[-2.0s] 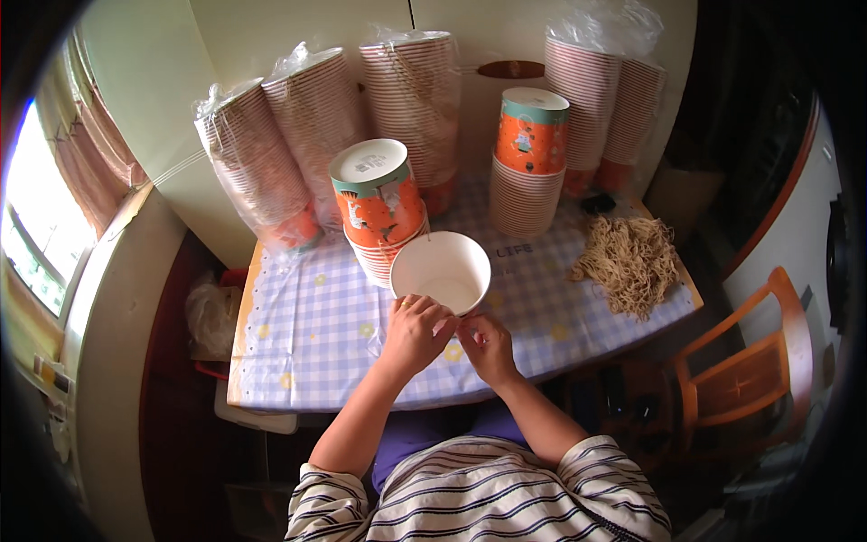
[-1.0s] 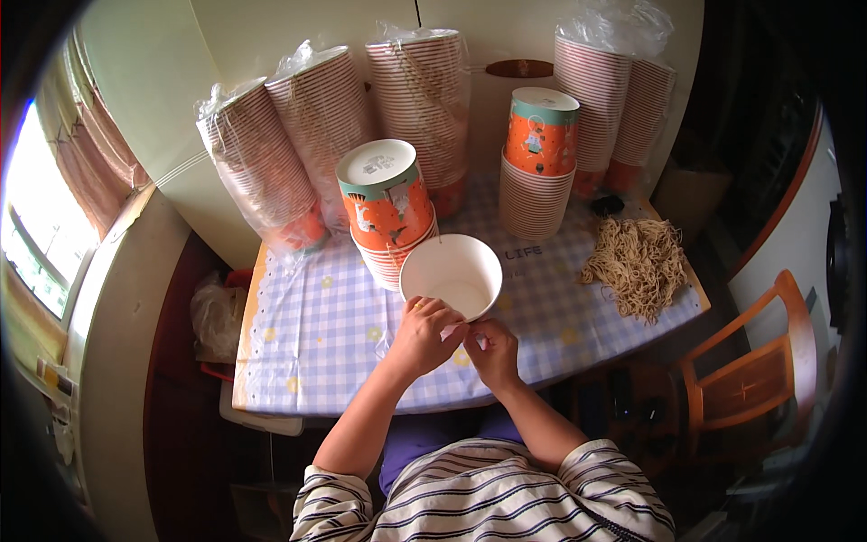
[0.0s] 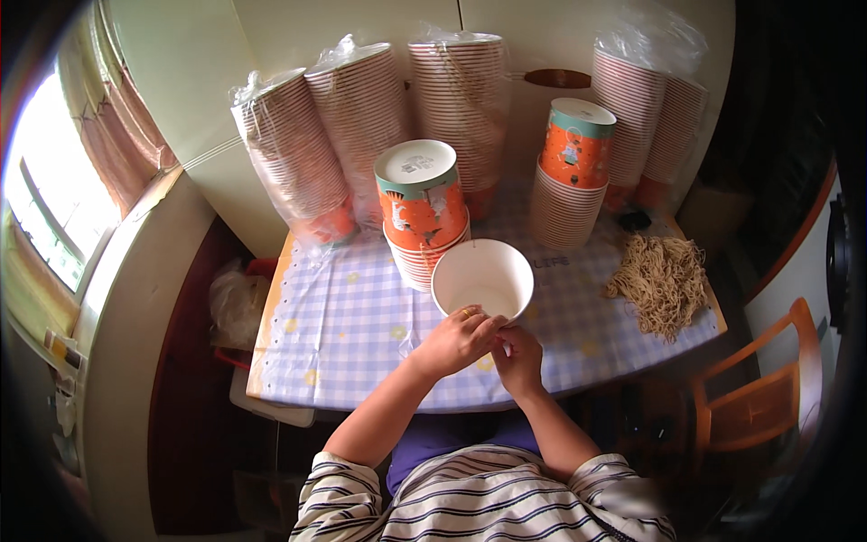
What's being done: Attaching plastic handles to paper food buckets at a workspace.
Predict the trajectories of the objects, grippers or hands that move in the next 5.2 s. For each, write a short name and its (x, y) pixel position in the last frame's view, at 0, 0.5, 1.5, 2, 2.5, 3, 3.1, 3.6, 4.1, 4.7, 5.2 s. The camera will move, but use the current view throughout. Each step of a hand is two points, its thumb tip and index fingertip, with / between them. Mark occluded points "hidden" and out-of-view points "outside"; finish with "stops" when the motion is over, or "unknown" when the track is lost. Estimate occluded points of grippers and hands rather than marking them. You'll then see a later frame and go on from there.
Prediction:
orange paper bucket with twine handle: (482, 283) (493, 291) (482, 301) (483, 301) (486, 299) (491, 298) (492, 299) (495, 306) (504, 289) (495, 224) (414, 142)
left hand: (496, 341)/(504, 319) (483, 340)/(491, 331) (486, 358)/(497, 348) (501, 355)/(507, 346) (507, 352)/(512, 336) (516, 354)/(525, 335) (516, 354)/(525, 333) (471, 350)/(480, 316) (492, 319)/(490, 309) (474, 334)/(471, 319) (450, 344)/(452, 333)
right hand: (491, 340)/(495, 332) (508, 349)/(515, 352) (499, 364)/(510, 352) (505, 355)/(510, 354) (505, 355)/(512, 352) (513, 352)/(520, 352) (513, 351)/(522, 352) (518, 356)/(530, 349) (514, 355)/(544, 331) (587, 258)/(586, 249) (472, 105)/(473, 108)

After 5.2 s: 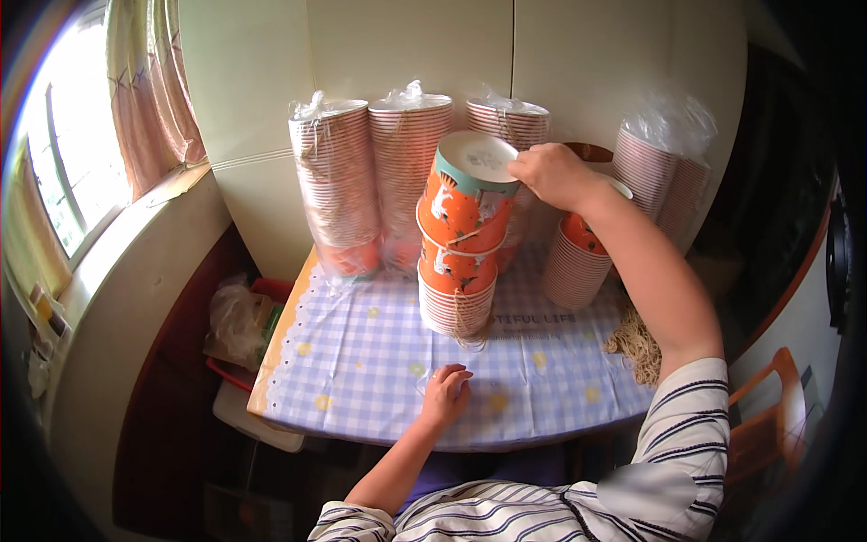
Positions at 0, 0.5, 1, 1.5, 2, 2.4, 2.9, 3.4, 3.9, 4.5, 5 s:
orange paper bucket with twine handle: (469, 194) (460, 225) (459, 236) stops
orange paper bucket: (585, 228) (585, 228) (585, 228) (585, 228) (585, 228) (585, 228) (585, 228) (595, 213) (596, 208) (620, 142) (589, 269)
right hand: (526, 170)/(526, 173) (502, 197)/(506, 198) (496, 215)/(500, 215) (498, 219)/(500, 218) (495, 221)/(501, 221) (520, 232)/(519, 227) (605, 245)/(612, 232) (602, 207)/(608, 195) (606, 197)/(613, 187) (643, 140)/(650, 133) (634, 302)/(634, 299)

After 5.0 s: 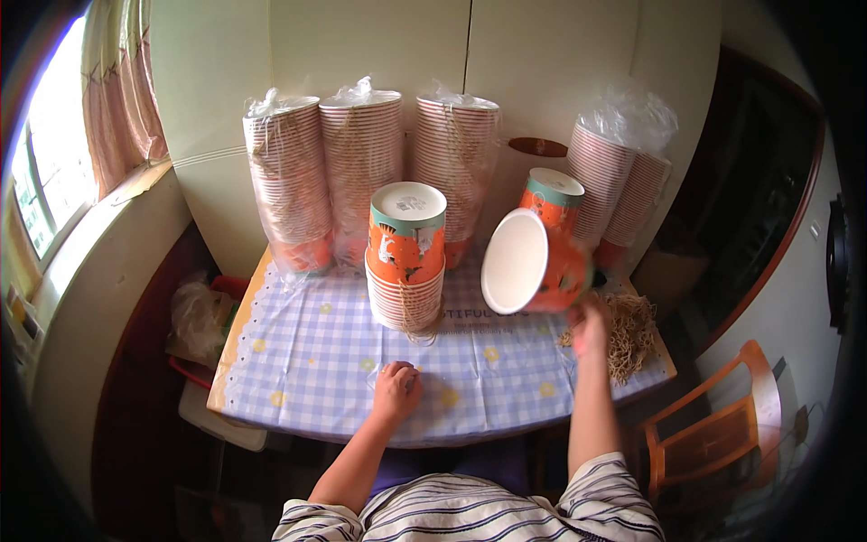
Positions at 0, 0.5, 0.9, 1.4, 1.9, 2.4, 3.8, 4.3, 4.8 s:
orange paper bucket: (536, 263) (492, 324) (503, 332) (484, 347) (480, 364) (480, 367) (492, 343) stops
left hand: (416, 378)/(416, 374) (414, 378)/(412, 374) (414, 378)/(412, 375) (439, 332)/(438, 314) (440, 339)/(442, 331) (451, 332)/(443, 333) (465, 335)/(460, 327) (434, 358)/(431, 349) (427, 383)/(425, 377)
right hand: (584, 294)/(585, 292) (526, 345)/(524, 348) (553, 325)/(549, 328) (517, 321)/(513, 316) (521, 339)/(514, 327) (521, 342)/(513, 333) (518, 316)/(510, 312) (583, 333)/(582, 332) (578, 351)/(578, 351)

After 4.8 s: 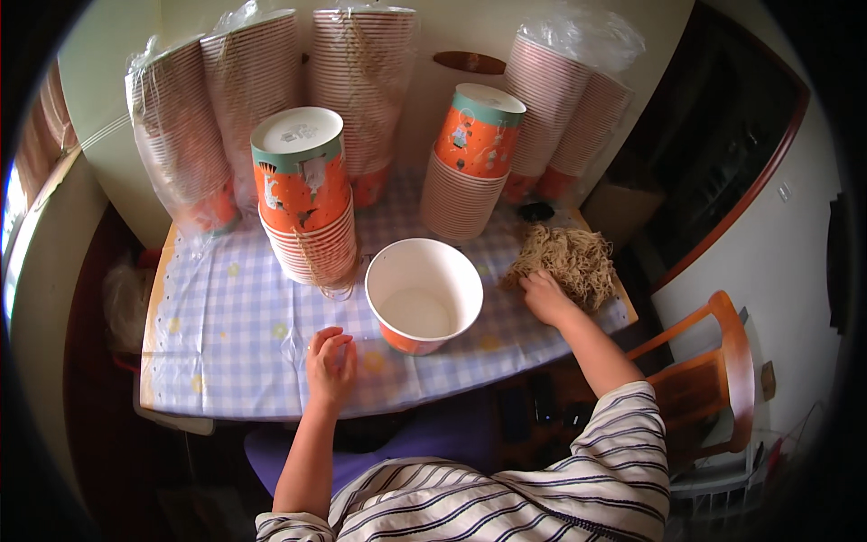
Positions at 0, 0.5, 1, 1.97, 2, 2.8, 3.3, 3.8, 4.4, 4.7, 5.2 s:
piece of tan twine: hidden (547, 265) (627, 200) (444, 373) (441, 375) (451, 373) (449, 378) (449, 379) (445, 389) (454, 376) (456, 260)
left hand: (350, 346)/(346, 339) (352, 346)/(349, 342) (362, 349)/(361, 345) (382, 378)/(388, 375) (388, 383)/(397, 381) (395, 396)/(405, 404) (388, 421)/(392, 421) (380, 426)/(380, 423) (372, 423)/(371, 418) (373, 424)/(373, 419) (371, 275)/(368, 264)
right hand: (527, 296)/(527, 295) (545, 260)/(544, 262) (651, 150)/(652, 154) (457, 377)/(456, 372) (448, 381)/(448, 375) (412, 403)/(410, 397) (404, 420)/(402, 416) (393, 423)/(395, 418) (385, 424)/(387, 417) (390, 422)/(391, 415) (417, 286)/(422, 286)

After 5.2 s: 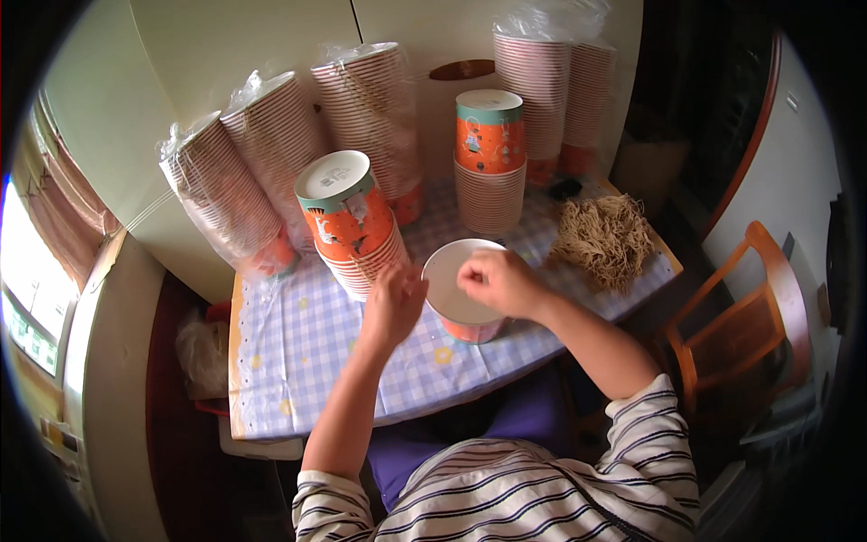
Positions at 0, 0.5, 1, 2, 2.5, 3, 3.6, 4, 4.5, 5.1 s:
orange paper bucket: (467, 290) (469, 306) (468, 305) (469, 306) (460, 307) (448, 297) (446, 300) (442, 300) (438, 301) (417, 301)
piece of tan twine: (490, 252) (503, 272) (499, 271) (491, 270) (428, 351) (429, 345) (429, 357) stops
left hand: (422, 281)/(418, 273) (418, 307)/(426, 304) (414, 301)/(420, 298) (416, 303)/(420, 301) (396, 337)/(405, 339) (417, 361)/(426, 362) (431, 376)/(431, 372) (426, 379)/(421, 362) (428, 367)/(425, 353) (430, 368)/(431, 368)
right hand: (463, 282)/(467, 281) (440, 292)/(443, 291) (437, 292)/(439, 294) (427, 295)/(426, 295) (449, 378)/(455, 365) (436, 367)/(435, 364) (431, 375)/(434, 367) (440, 369)/(442, 363) (442, 372)/(443, 368) (436, 360)/(435, 354)

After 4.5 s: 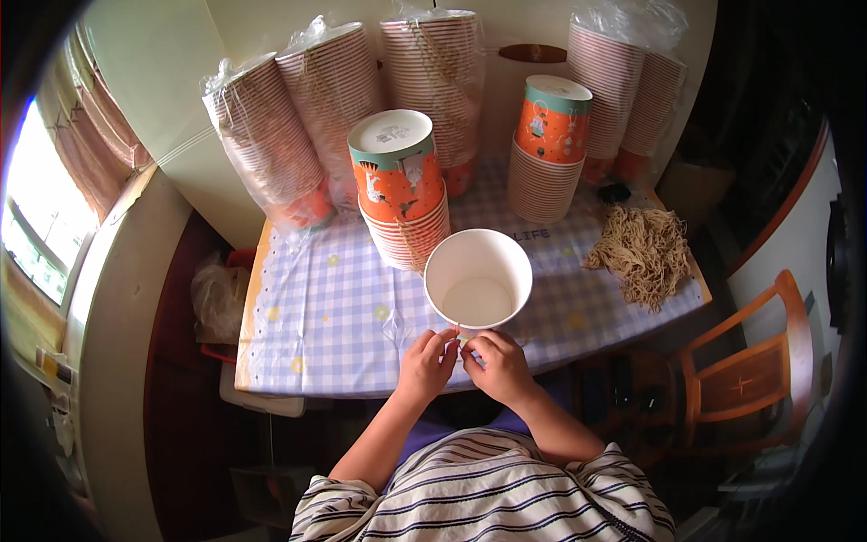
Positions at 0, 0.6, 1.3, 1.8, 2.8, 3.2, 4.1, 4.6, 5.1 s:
orange paper bucket: (477, 280) (456, 277) stops
left hand: (454, 346)/(455, 331) (456, 347)/(458, 348) (460, 346)/(461, 347) (458, 348)/(457, 352) (458, 353)/(455, 346) (452, 350)/(450, 346) (458, 343)/(455, 335) stops
right hand: (469, 353)/(471, 350) (465, 340)/(465, 334) (464, 345)/(457, 343) (469, 340)/(461, 340) (468, 341)/(463, 342) (467, 336)/(459, 339) (469, 333)/(462, 330) (471, 330)/(465, 327) (465, 335)/(458, 331)

